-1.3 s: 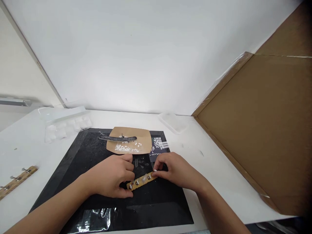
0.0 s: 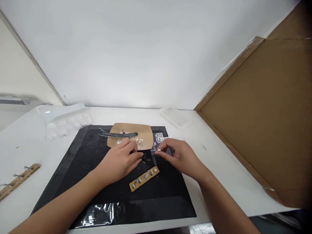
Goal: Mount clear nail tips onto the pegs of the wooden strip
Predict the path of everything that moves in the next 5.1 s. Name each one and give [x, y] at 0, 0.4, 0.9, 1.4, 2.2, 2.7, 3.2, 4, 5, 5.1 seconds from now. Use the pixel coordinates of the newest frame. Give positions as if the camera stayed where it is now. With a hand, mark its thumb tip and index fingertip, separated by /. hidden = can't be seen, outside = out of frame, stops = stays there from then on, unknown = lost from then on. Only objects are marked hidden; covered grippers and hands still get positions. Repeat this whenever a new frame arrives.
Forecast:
small metal peg: [158, 150] [158, 151] [157, 152] [158, 152] [158, 153] [158, 153] [152, 154] [150, 169] [148, 162] [149, 162]
thin black backing strip: [145, 159] [147, 159] [141, 152] [134, 141] [123, 138] [126, 136] [127, 137] stops
left hand: [141, 159]/[142, 155] [144, 160]/[140, 161] [140, 152]/[139, 152] [128, 139]/[128, 140] [121, 136]/[123, 134] [122, 136]/[122, 134] [129, 143]/[135, 135] [145, 172]/[149, 169] [143, 163]/[145, 162] [143, 163]/[146, 161]
right hand: [156, 151]/[160, 152] [157, 153]/[161, 153] [157, 153]/[160, 154] [157, 153]/[160, 154] [158, 154]/[161, 154] [158, 154]/[161, 154] [152, 155]/[151, 156] [148, 179]/[155, 158] [147, 164]/[145, 166] [148, 164]/[146, 166]

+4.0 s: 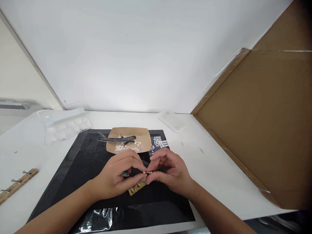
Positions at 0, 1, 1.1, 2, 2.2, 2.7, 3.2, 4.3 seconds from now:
small metal peg: [148, 172] [147, 165] [147, 165] [147, 166] [147, 167] [146, 168] [145, 170] [143, 172]
left hand: [143, 175]/[147, 171] [141, 166]/[143, 165] [142, 167]/[144, 164] [144, 166]/[147, 168] [142, 168]/[147, 169] [142, 170]/[146, 171] [142, 170]/[145, 171] [139, 174]/[142, 175]
right hand: [146, 182]/[153, 161] [146, 167]/[144, 169] [146, 167]/[145, 169] [149, 165]/[149, 174] [150, 167]/[149, 171] [149, 169]/[149, 173] [148, 170]/[148, 173] [145, 169]/[145, 176]

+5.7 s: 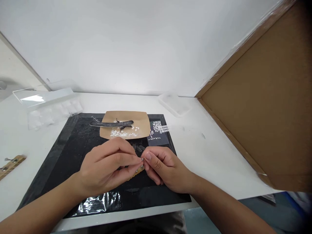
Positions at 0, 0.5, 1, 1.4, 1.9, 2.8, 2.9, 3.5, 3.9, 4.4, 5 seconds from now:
small metal peg: [142, 160] [144, 157] [143, 153] [144, 154] [144, 155] [145, 157] [144, 157] [143, 163] [141, 169] [139, 163] [142, 160]
left hand: [139, 160]/[140, 162] [139, 159]/[142, 158] [138, 156]/[142, 156] [138, 158]/[143, 158] [139, 159]/[143, 157] [137, 160]/[144, 161] [137, 159]/[144, 162] [139, 162]/[141, 166] [141, 165]/[139, 168] [140, 158]/[135, 163] [126, 141]/[128, 142]
right hand: [144, 153]/[147, 170] [145, 152]/[152, 174] [144, 147]/[149, 169] [147, 146]/[152, 168] [146, 146]/[153, 168] [147, 147]/[154, 168] [146, 147]/[153, 168] [145, 154]/[144, 172] [142, 163]/[144, 177] [141, 159]/[141, 175] [144, 153]/[141, 164]

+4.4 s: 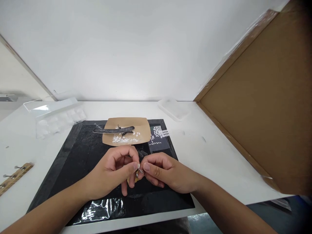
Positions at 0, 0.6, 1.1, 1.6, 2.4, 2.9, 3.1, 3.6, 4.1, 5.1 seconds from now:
wooden strip with metal pegs: [139, 176] [139, 176] [139, 176] [139, 176] [141, 172] [141, 169] stops
small metal peg: [140, 168] [143, 165] [155, 148] [154, 158] [154, 165] stops
left hand: [141, 163]/[137, 168] [128, 147]/[129, 148] [116, 131]/[120, 128] [143, 184]/[141, 161] [139, 176]/[140, 169] [135, 174]/[137, 170] stops
right hand: [142, 164]/[142, 179] [145, 158]/[142, 169] [153, 147]/[149, 146] [153, 157]/[154, 159] [154, 165]/[154, 166] [156, 164]/[153, 167] [156, 168]/[154, 167] [156, 164]/[154, 166] [155, 173]/[152, 163] [143, 174]/[143, 167]

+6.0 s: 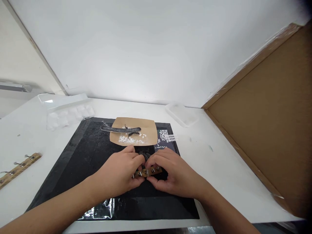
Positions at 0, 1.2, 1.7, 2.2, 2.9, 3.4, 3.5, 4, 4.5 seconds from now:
clear nail tip: [146, 172] [146, 171] [148, 171] [149, 172] [152, 169] stops
left hand: [139, 175]/[140, 171] [141, 176]/[140, 170] [139, 143]/[141, 145] [144, 148]/[147, 163] [150, 165]/[146, 182] [151, 167]/[147, 185] stops
right hand: [151, 177]/[150, 171] [149, 177]/[149, 175] [153, 171]/[152, 170] [168, 159]/[157, 168] [154, 172]/[176, 173] [156, 171]/[181, 179] [156, 172]/[181, 179] [156, 170]/[181, 178] [157, 170]/[181, 181]

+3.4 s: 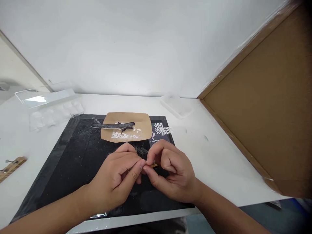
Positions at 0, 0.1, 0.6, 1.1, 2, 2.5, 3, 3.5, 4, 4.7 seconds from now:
clear nail tip: [145, 165] [145, 165] [145, 165] [145, 166] [146, 168] [146, 168] [146, 168] [146, 169] [145, 170] [146, 172]
left hand: [143, 163]/[140, 182] [143, 163]/[140, 182] [143, 164]/[140, 181] [144, 165]/[140, 184] [147, 164]/[141, 192] [146, 165]/[142, 193] [148, 165]/[144, 191] [148, 165]/[145, 190] [148, 165]/[143, 192] [148, 168]/[144, 192]
right hand: [149, 167]/[174, 174] [148, 168]/[175, 174] [149, 166]/[174, 173] [149, 166]/[174, 175] [150, 171]/[174, 179] [150, 171]/[174, 180] [151, 171]/[173, 183] [150, 173]/[173, 182] [150, 173]/[174, 180] [149, 174]/[171, 182]

